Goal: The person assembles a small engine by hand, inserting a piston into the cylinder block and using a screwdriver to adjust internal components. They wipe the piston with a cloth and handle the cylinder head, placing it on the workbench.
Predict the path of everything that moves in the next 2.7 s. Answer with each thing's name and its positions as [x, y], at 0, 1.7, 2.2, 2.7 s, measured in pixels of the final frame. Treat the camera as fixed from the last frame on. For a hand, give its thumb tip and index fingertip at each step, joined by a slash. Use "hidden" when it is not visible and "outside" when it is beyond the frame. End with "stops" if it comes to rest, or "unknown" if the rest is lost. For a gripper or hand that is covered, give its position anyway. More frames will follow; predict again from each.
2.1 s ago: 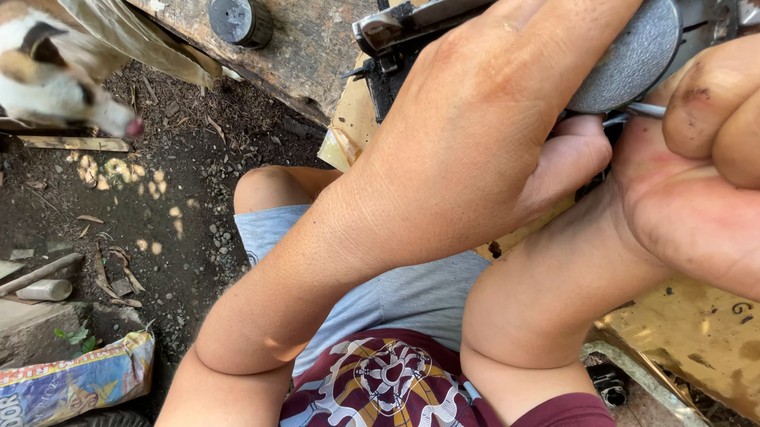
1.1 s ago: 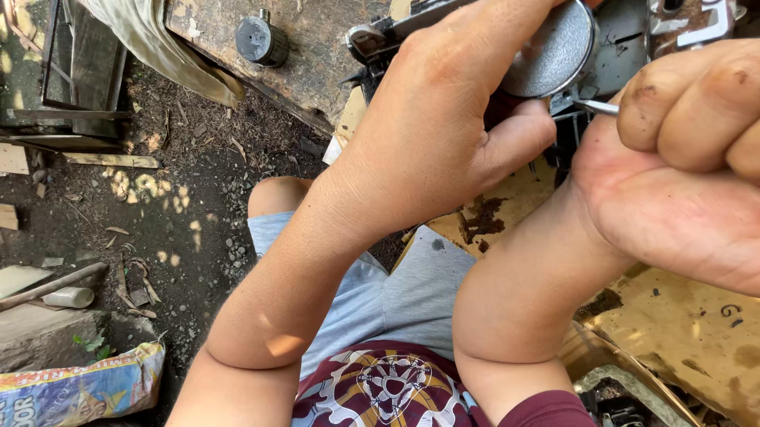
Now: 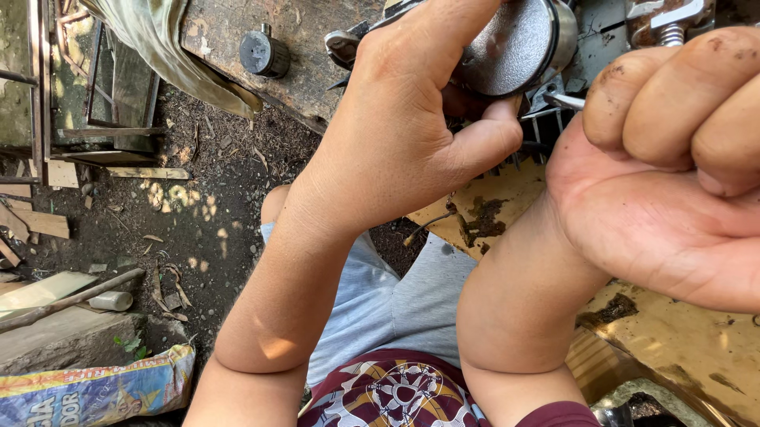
silver piston: [511, 45] [557, 43] [550, 47] [506, 45]
left hand: [480, 114]/outside [511, 93]/[526, 51] [522, 103]/[548, 17] [501, 82]/[523, 39]

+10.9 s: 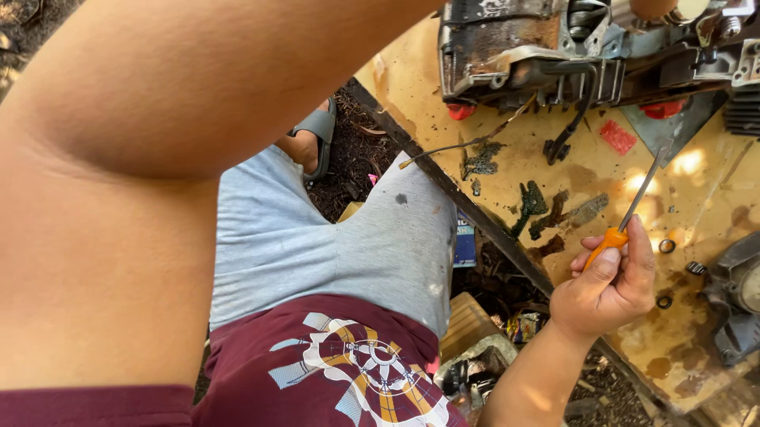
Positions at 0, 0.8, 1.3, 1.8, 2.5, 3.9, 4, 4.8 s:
orange-handled screwdriver: [621, 229] [602, 189] [613, 219] [621, 223] [615, 192] [613, 202] stops
silver piston: [686, 9] [686, 9] [686, 9] [686, 9] [686, 9] [622, 23] [625, 26] [628, 44]
small engine crankcase: [594, 47] [599, 29] [605, 10] [627, 12] outside [608, 12] [606, 11] [618, 34]
right hand: [617, 254]/[632, 222] [596, 212]/[614, 179] [611, 230]/[624, 203] [619, 234]/[635, 210] [607, 207]/[643, 179] [591, 18]/outside [600, 22]/outside [629, 53]/outside

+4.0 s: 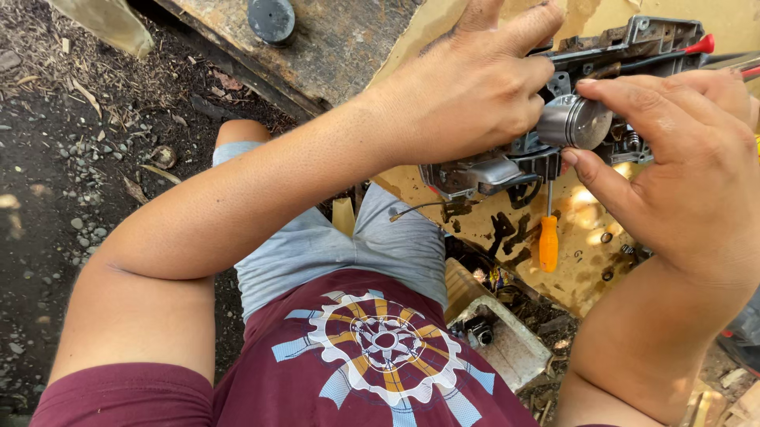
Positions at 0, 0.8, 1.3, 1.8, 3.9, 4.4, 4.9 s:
silver piston: [575, 122] [585, 128] [591, 123] [586, 119] hidden hidden [603, 52]
small engine crankcase: [560, 107] [550, 137] [547, 133] [547, 131] [554, 66] stops
left hand: [501, 112]/[495, 105] [510, 165]/[522, 149] [520, 175]/[514, 157] [525, 168]/[536, 150] [286, 104]/[280, 72] [71, 76]/[91, 75] [205, 58]/[188, 43]
right hand: [572, 154]/[591, 90] [586, 165]/[633, 114] [595, 162]/[647, 115] [596, 160]/[643, 118] unknown

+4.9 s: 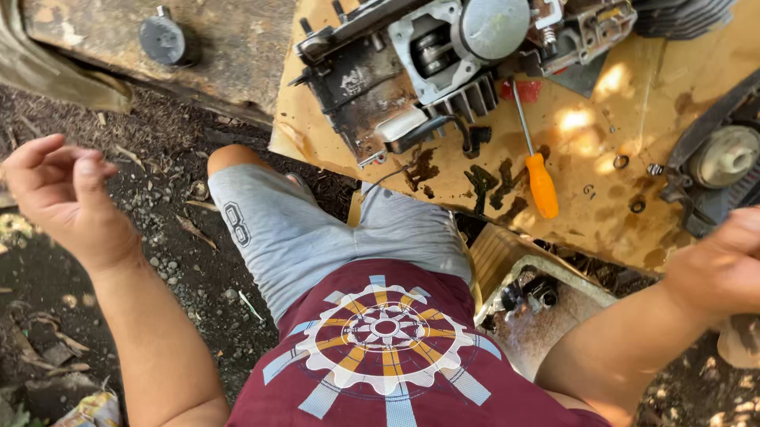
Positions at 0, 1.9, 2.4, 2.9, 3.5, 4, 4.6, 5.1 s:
silver piston: [492, 26] [492, 26] [492, 26] [492, 26] [492, 26] outside outside hidden
off-white cloth: [53, 71] hidden [159, 129] [98, 105] outside outside outside outside
right hand: [719, 222]/[732, 216] [109, 132]/[86, 97] [115, 97]/[135, 105] [41, 170]/[23, 120] [499, 29]/outside [491, 19]/outside [402, 26]/outside [395, 23]/outside

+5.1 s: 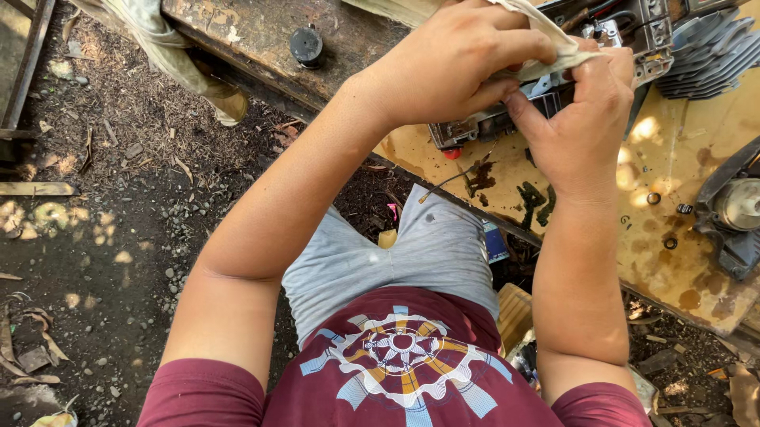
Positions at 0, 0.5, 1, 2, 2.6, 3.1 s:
off-white cloth: [522, 30] [493, 15] [429, 22] [385, 5] outside outside
left hand: [503, 80]/[545, 58] [523, 90]/[569, 61] [501, 81]/[524, 42] [493, 100]/[526, 43] [490, 99]/[521, 52] [492, 99]/[528, 38]
right hand: [514, 99]/[550, 60] [575, 65]/[576, 64] [586, 76]/[589, 82] [525, 118]/[539, 34] [496, 119]/[553, 28] [507, 148]/[545, 74]

